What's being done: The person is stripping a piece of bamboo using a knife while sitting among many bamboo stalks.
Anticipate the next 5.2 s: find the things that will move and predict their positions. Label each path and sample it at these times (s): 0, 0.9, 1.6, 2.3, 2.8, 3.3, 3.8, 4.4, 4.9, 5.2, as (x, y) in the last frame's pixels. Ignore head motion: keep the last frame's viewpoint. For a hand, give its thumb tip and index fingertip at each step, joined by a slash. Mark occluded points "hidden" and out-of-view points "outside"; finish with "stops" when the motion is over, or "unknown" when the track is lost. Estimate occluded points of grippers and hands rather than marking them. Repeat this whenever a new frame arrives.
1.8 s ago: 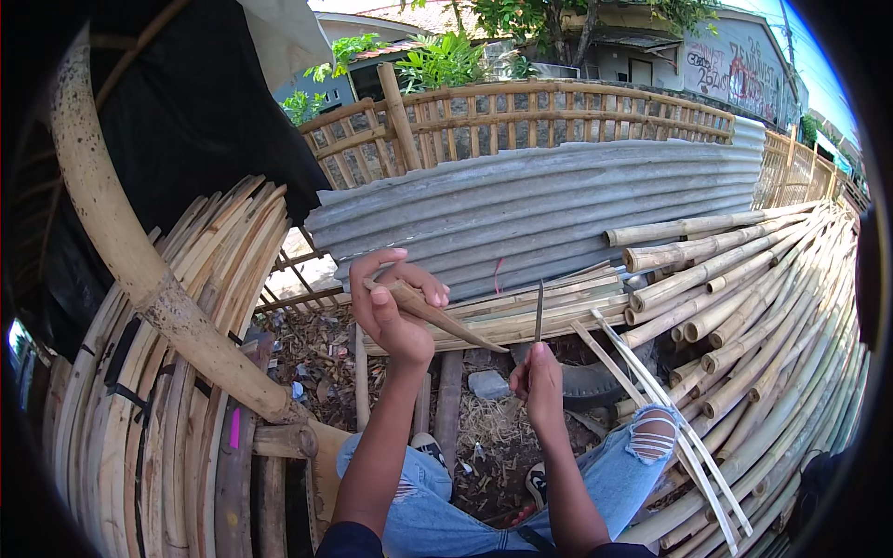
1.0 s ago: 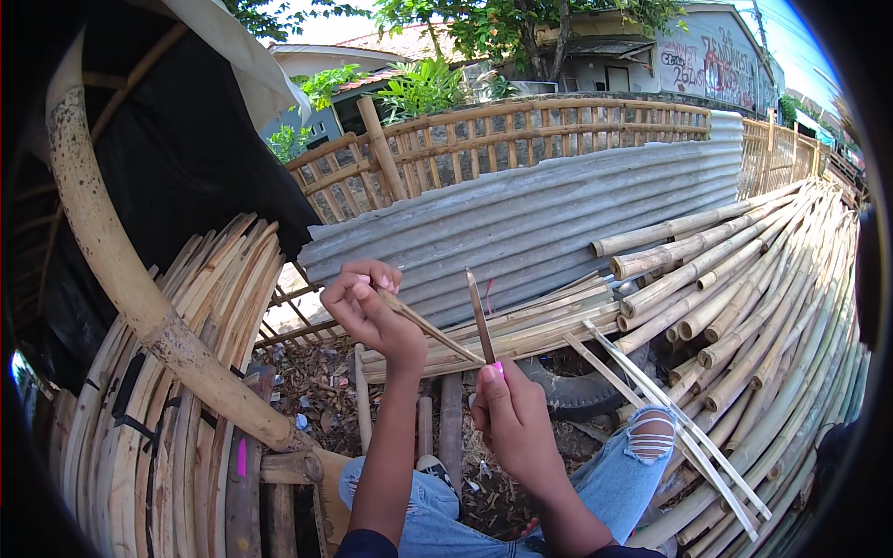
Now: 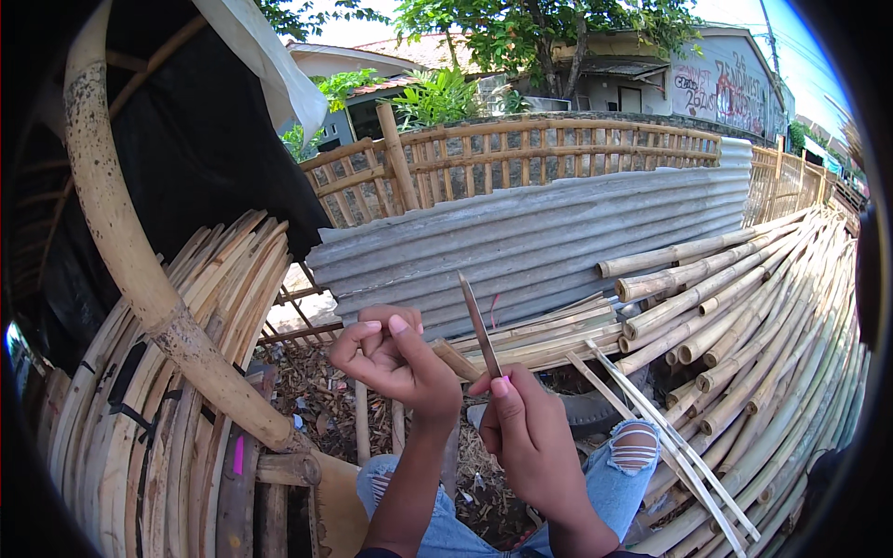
knife with pink handle: (488, 354) (550, 415) (552, 414) (545, 418) (544, 414) (552, 400) (537, 397) (458, 451) (479, 444) (488, 431)
short tapered bamboo piece: (449, 357) (535, 411) (539, 412) (535, 412) (535, 407) (535, 403) (534, 399) (502, 445) (508, 443) (501, 440)
left hand: (391, 319)/(373, 323) (501, 365)/(478, 371) (488, 383)/(476, 372) (492, 356)/(504, 384) (488, 348)/(516, 384) (484, 341)/(519, 375) (470, 331)/(504, 373) (367, 437)/(410, 457) (393, 442)/(431, 466) (383, 443)/(417, 470)
right hand: (504, 379)/(483, 398) (550, 447)/(560, 451) (551, 448)/(550, 458) (542, 451)/(546, 461) (536, 446)/(551, 454) (553, 429)/(557, 444) (541, 430)/(540, 442) (470, 476)/(466, 482) (491, 462)/(480, 473) (487, 450)/(482, 464)

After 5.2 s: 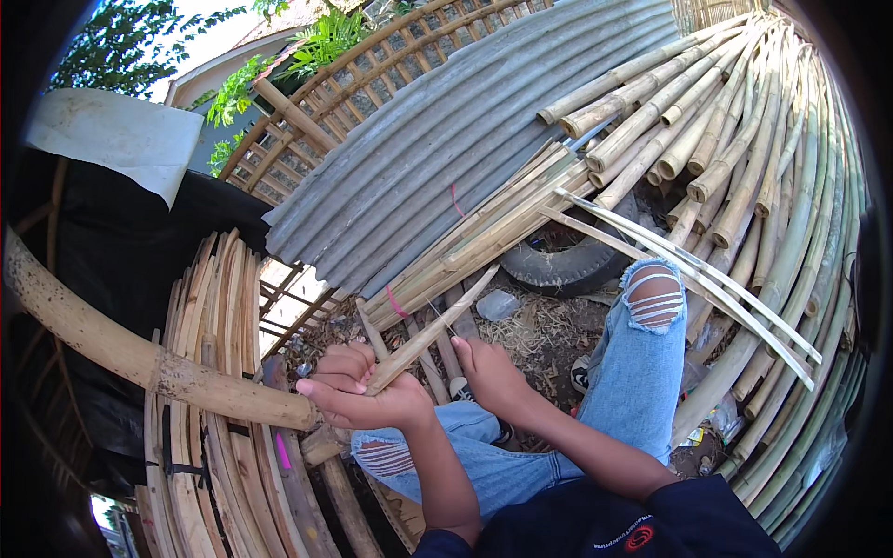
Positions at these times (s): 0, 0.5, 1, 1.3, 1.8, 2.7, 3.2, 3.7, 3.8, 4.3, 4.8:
knife with pink handle: (448, 326) (417, 355) (413, 351) (418, 349) (419, 347) (424, 339) (406, 358) (411, 349) (414, 348) (415, 345) (408, 345)
short tapered bamboo piece: (427, 333) (413, 333) (420, 329) (428, 321) (433, 309) (412, 318) (419, 323) (416, 325) stops
left hand: (298, 382)/(353, 397) (288, 388)/(342, 396) (303, 360)/(357, 376) (307, 362)/(363, 374) (321, 330)/(376, 347) (304, 323)/(349, 342) (308, 324)/(352, 344) (298, 330)/(344, 351) stops
right hand: (452, 347)/(462, 363) (424, 373)/(433, 383) (434, 362)/(446, 379) (437, 367)/(444, 384) (436, 372)/(451, 400) (431, 371)/(448, 389) (419, 385)/(433, 404) (425, 380)/(442, 393) (426, 377)/(443, 390) (428, 368)/(436, 391) (419, 367)/(434, 393)

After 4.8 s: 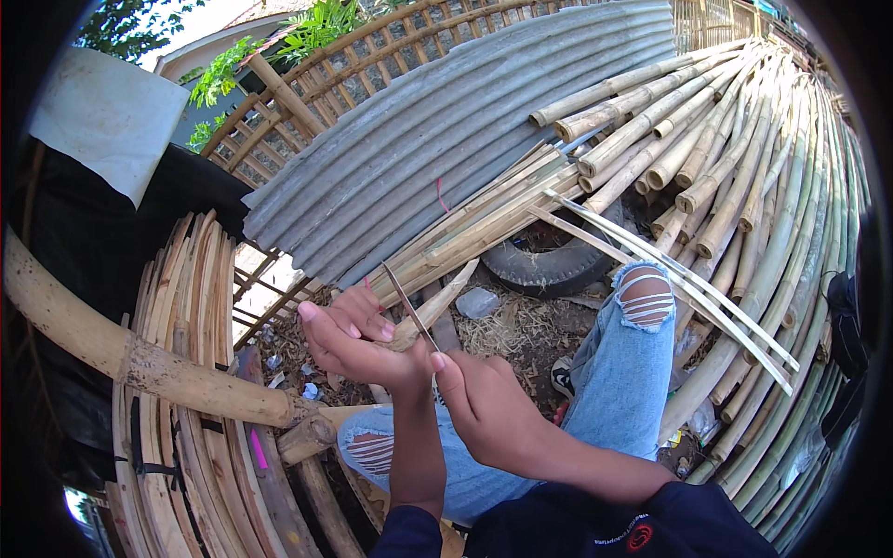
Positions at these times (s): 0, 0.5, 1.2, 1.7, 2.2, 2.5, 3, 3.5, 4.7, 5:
knife with pink handle: (424, 332) (438, 322) (403, 338) (397, 343) (403, 341) (414, 332) (402, 344) (424, 333) (395, 335) (411, 326)
short tapered bamboo piece: (433, 308) (428, 314) (430, 306) (424, 310) (419, 312) (418, 310) (417, 314) (417, 311) (403, 310) (404, 309)
left hand: (297, 309)/(348, 338) (298, 313)/(344, 335) (279, 317)/(330, 339) (280, 317)/(332, 338) (285, 321)/(334, 341) (283, 321)/(335, 339) (278, 324)/(329, 342) (284, 314)/(332, 337) (270, 326)/(314, 344) (269, 328)/(312, 347)
right hand: (441, 356)/(449, 385) (445, 348)/(452, 378) (423, 361)/(426, 385) (411, 370)/(422, 393) (419, 367)/(425, 391) (423, 359)/(432, 383) (419, 358)/(430, 383) (436, 353)/(445, 372) (408, 353)/(413, 374) (421, 343)/(424, 362)

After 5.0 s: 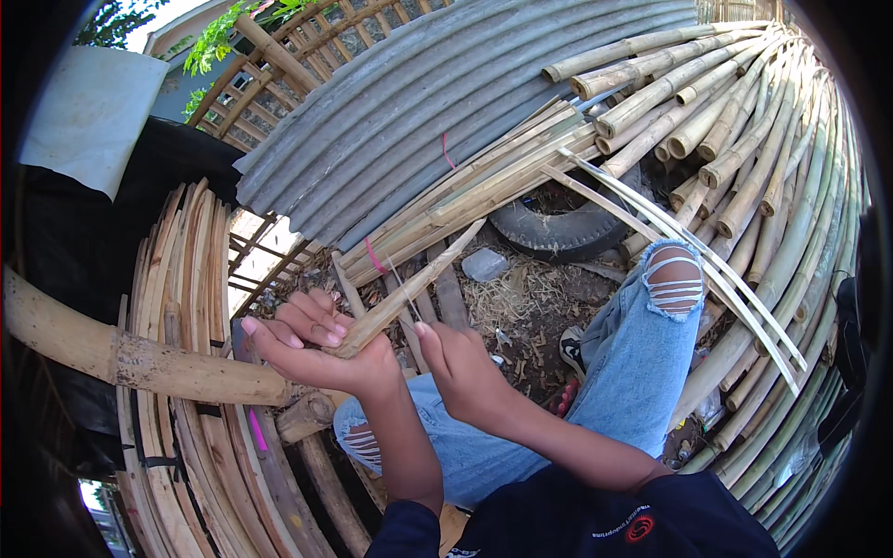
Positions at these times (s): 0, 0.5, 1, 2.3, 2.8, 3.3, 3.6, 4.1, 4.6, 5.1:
knife with pink handle: (412, 308) (420, 289) (425, 292) (346, 361) (352, 349) (362, 333) (348, 329) (356, 333) (352, 327) (346, 334)
short tapered bamboo piece: (402, 296) (398, 289) (396, 288) (388, 291) (385, 293) (383, 291) (385, 289) (398, 289) (398, 281) (392, 289)
right hand: (423, 329)/(427, 348) (429, 314)/(433, 332) (436, 305)/(441, 328) (352, 382)/(371, 403) (360, 369)/(381, 405) (376, 351)/(404, 405) (367, 354)/(390, 392) (375, 349)/(391, 377) (378, 345)/(394, 387) (360, 358)/(384, 400)

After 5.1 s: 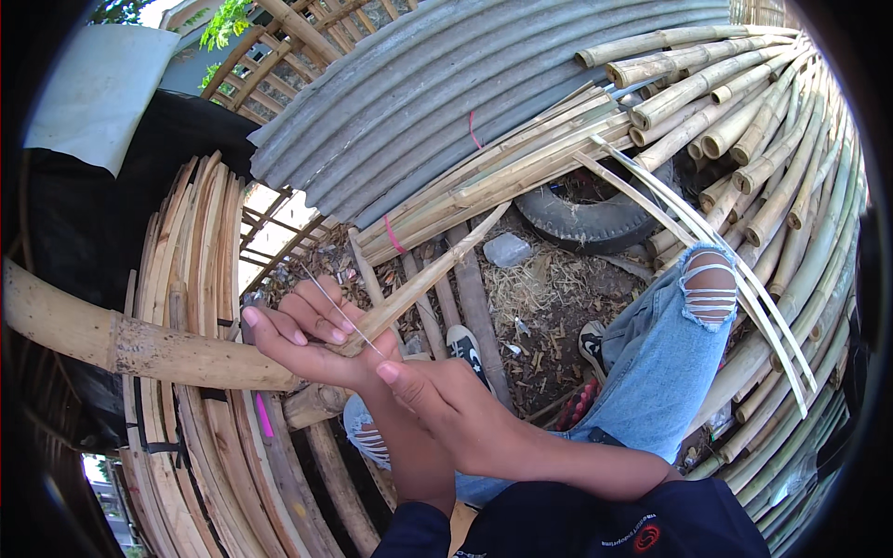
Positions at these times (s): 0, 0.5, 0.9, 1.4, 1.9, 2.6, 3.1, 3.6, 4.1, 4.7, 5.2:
knife with pink handle: (364, 338) (379, 328) (423, 310) (433, 301) (429, 287) (438, 277) (428, 283) (395, 329) (419, 313) (415, 331) (413, 340)
short tapered bamboo piece: (419, 285) (401, 299) (358, 325) (351, 333) (383, 309) (409, 292) (401, 301) (367, 327) (349, 354) stops
left hand: (237, 320)/(292, 339) (244, 315)/(299, 337) (267, 302)/(322, 331) (276, 292)/(330, 327) (254, 304)/(306, 332) (244, 312)/(299, 333) (253, 309)/(303, 333) (266, 301)/(317, 329) (271, 300)/(327, 327) stops
right hand: (381, 370)/(404, 411) (396, 360)/(417, 407) (435, 334)/(454, 390) (439, 312)/(461, 367) (442, 314)/(457, 354) (453, 293)/(466, 336) (448, 301)/(464, 345) (413, 353)/(445, 410) (442, 314)/(458, 383) (434, 329)/(451, 406) (429, 345)/(451, 418)

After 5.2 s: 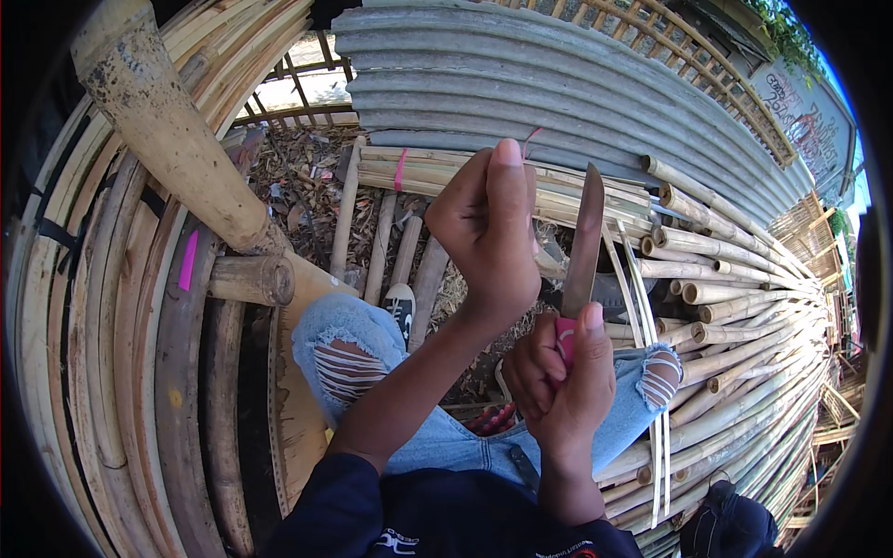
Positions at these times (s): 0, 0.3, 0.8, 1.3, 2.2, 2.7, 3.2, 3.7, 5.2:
knife with pink handle: (576, 287) (568, 285) (536, 269) (593, 252) (503, 283) (507, 281) (503, 289) (510, 292) (506, 280)
short tapered bamboo piece: (550, 259) (545, 261) (564, 246) (554, 253) (560, 245) (562, 246) (565, 246) (571, 246) (564, 244)
left hand: (497, 141)/(509, 220) (494, 143)/(506, 222) (472, 139)/(496, 217) (450, 148)/(473, 220) (428, 139)/(465, 209) (442, 141)/(465, 206) (441, 137)/(471, 212) (446, 141)/(484, 202) (435, 138)/(460, 208)
right hand: (604, 300)/(555, 375) (583, 304)/(543, 371) (512, 297)/(528, 315) (593, 265)/(569, 294) (493, 330)/(510, 334) (507, 316)/(511, 327) (500, 329)/(513, 338) (525, 324)/(518, 339) (513, 315)/(516, 334)

